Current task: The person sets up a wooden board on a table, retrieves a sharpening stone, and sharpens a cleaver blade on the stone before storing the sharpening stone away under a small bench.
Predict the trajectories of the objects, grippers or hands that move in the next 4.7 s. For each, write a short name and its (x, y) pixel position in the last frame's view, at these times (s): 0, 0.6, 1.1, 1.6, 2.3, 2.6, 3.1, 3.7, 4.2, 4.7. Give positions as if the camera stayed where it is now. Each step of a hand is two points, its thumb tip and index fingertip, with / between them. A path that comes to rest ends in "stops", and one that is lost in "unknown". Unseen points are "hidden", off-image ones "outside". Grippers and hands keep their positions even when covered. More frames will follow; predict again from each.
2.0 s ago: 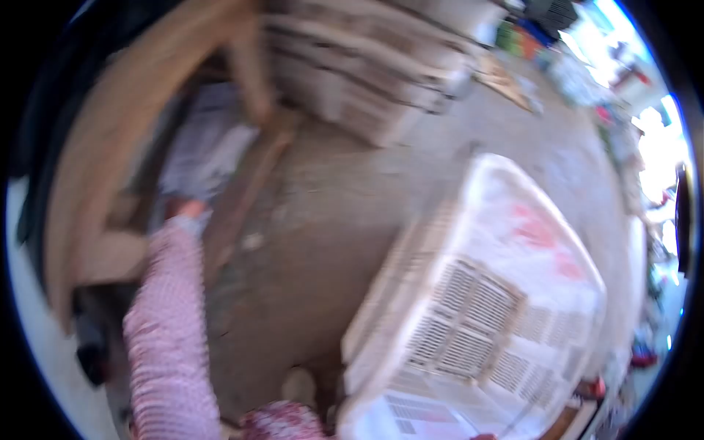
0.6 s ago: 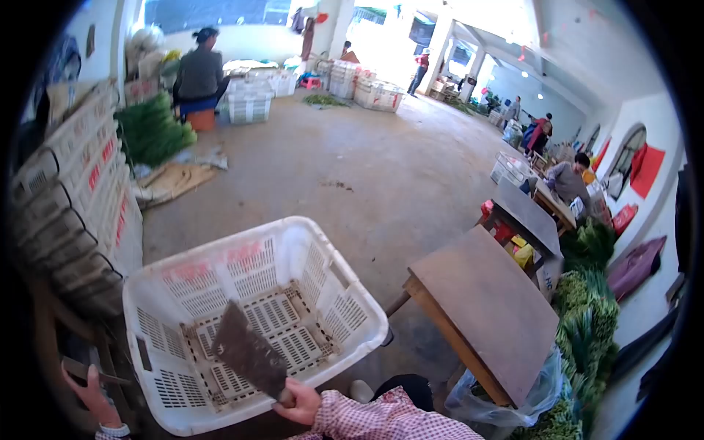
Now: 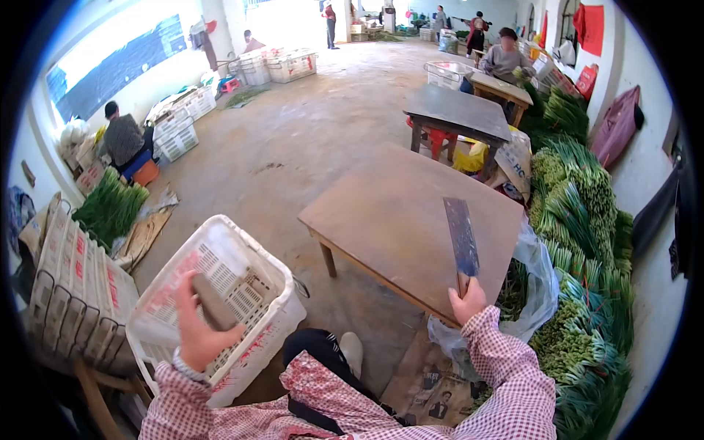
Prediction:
cleaver with wooden handle: (462, 242) (469, 246) (471, 248) (469, 247) (475, 246) (513, 263) (453, 288) (451, 258) (445, 274) (446, 293)
gray-brown sharpening stone: (213, 302) (426, 250) (428, 254) (422, 263) (422, 263) (422, 263) (418, 268) stops
left hand: (234, 326)/(194, 274) (421, 271)/(420, 225) (420, 260)/(416, 224) (335, 243)/(338, 251) (349, 264)/(341, 269) (395, 282)/(384, 248) (406, 292)/(394, 254) (403, 295)/(394, 258) stops
right hand: (449, 289)/(464, 283) (455, 296)/(466, 295) (455, 297)/(466, 294) (454, 296)/(466, 295) (468, 297)/(478, 290) (497, 300)/(504, 292) (450, 318)/(472, 286) (444, 286)/(460, 257) (439, 302)/(459, 273) (443, 319)/(458, 282)

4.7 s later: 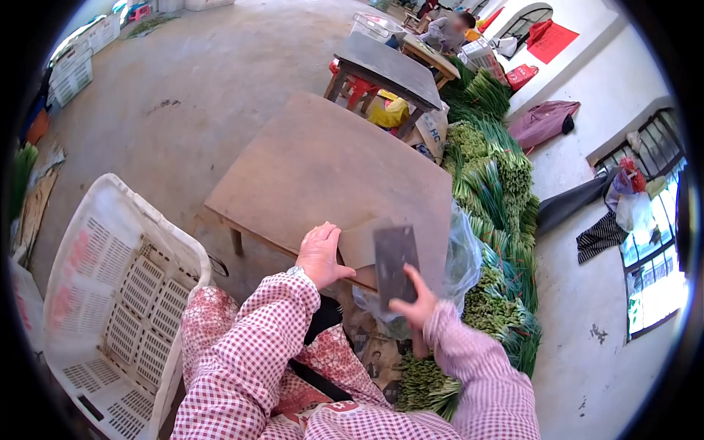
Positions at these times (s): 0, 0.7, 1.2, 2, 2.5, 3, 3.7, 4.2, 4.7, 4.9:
cleaver with wooden handle: (397, 268) (403, 220) (403, 213) (399, 239) (408, 228) (404, 226) (403, 261) (407, 273) (416, 324) (427, 314)
gray-brown sharpening stone: (363, 243) (369, 242) (370, 241) (365, 243) (369, 241) (368, 240) (374, 258) (376, 255) (384, 252) (366, 241)
left hand: (350, 270)/(337, 232) (350, 272)/(338, 231) (350, 271)/(337, 230) (350, 268)/(338, 229) (350, 269)/(338, 229) (351, 268)/(339, 229) (366, 283)/(344, 250) (341, 265)/(358, 251) (373, 246)/(403, 252) (347, 248)/(360, 212)
right hand: (397, 296)/(409, 257) (399, 255)/(413, 223) (395, 246)/(408, 220) (404, 271)/(412, 234) (407, 260)/(418, 228) (406, 255)/(417, 224) (414, 305)/(427, 279) (420, 323)/(432, 298) (410, 362)/(416, 345) (419, 350)/(425, 335)

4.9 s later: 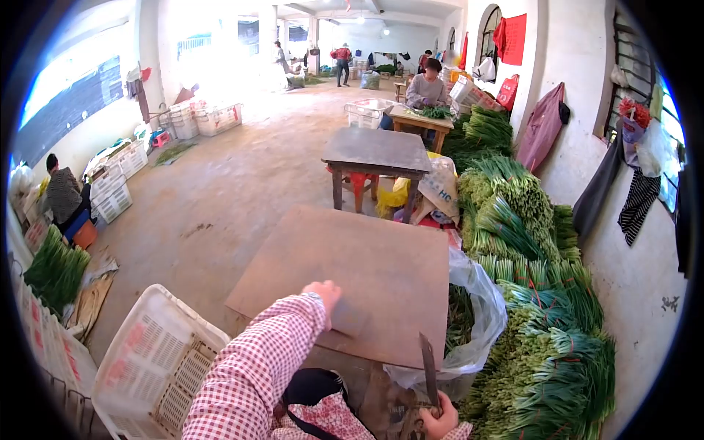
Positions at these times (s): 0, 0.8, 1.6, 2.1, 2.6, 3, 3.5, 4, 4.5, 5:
cleaver with wooden handle: (429, 374) (374, 341) (373, 352) (377, 351) (365, 356) (399, 348) (377, 350) (365, 356) (340, 355) (333, 355)
gray-brown sharpening stone: (347, 318) (350, 346) (369, 332) stops
left hand: (329, 326)/(340, 296) (343, 348)/(348, 357) (334, 346)/(358, 357) (334, 347)/(356, 357) (334, 347)/(352, 354) (331, 345)/(354, 356) (331, 346)/(354, 355) (335, 348)/(354, 354) (334, 349)/(348, 352) (335, 348)/(347, 350)
right hand: (421, 409)/(432, 394) (400, 376)/(404, 347) (411, 380)/(404, 351) (413, 383)/(407, 355) (402, 385)/(396, 359) (423, 382)/(418, 352) (408, 378)/(405, 357) (400, 385)/(396, 357) (387, 380)/(379, 354) (379, 377)/(381, 357)

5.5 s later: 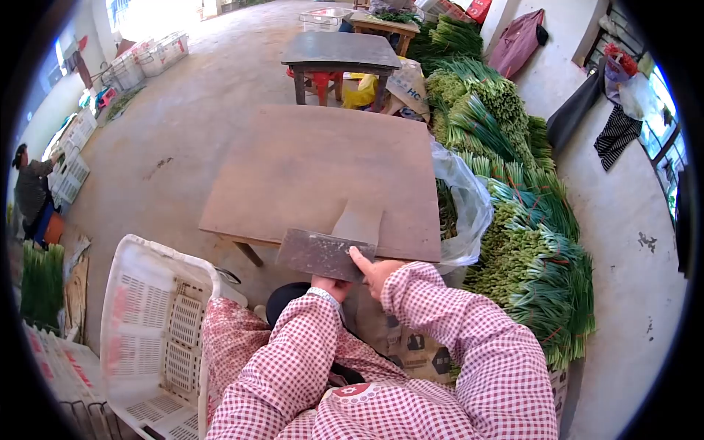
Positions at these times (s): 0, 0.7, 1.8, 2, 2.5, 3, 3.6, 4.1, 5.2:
cleaver with wooden handle: (326, 256) (396, 241) (397, 217) (403, 235) (382, 278) (385, 269) (370, 213) (386, 147) hidden
gray-brown sharpening stone: (357, 227) (355, 230) (351, 227) (350, 231) (341, 242) (340, 241) (343, 240) (351, 239) (135, 354)
left hand: (326, 250)/(338, 250) (324, 245)/(345, 251) (339, 246)/(339, 251) (339, 250)/(332, 255) (322, 249)/(327, 253) (320, 245)/(326, 251) (318, 245)/(324, 250) (326, 248)/(325, 253) (151, 385)/(141, 367)
right hand: (374, 274)/(368, 253) (428, 274)/(414, 241) (402, 251)/(410, 242) (406, 269)/(415, 256) (403, 309)/(400, 281) (400, 295)/(398, 266) (385, 242)/(385, 217) (408, 174)/(399, 155) (316, 212)/(311, 205)

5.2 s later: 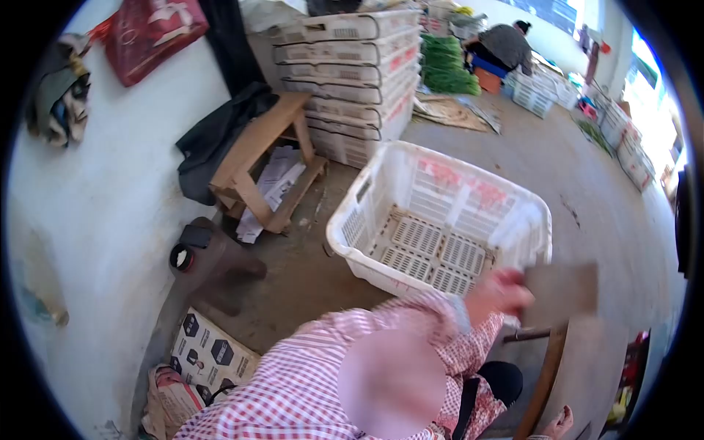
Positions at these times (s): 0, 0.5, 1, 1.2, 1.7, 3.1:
gray-brown sharpening stone: (559, 294) (326, 186) (238, 151) (240, 147) hidden hidden

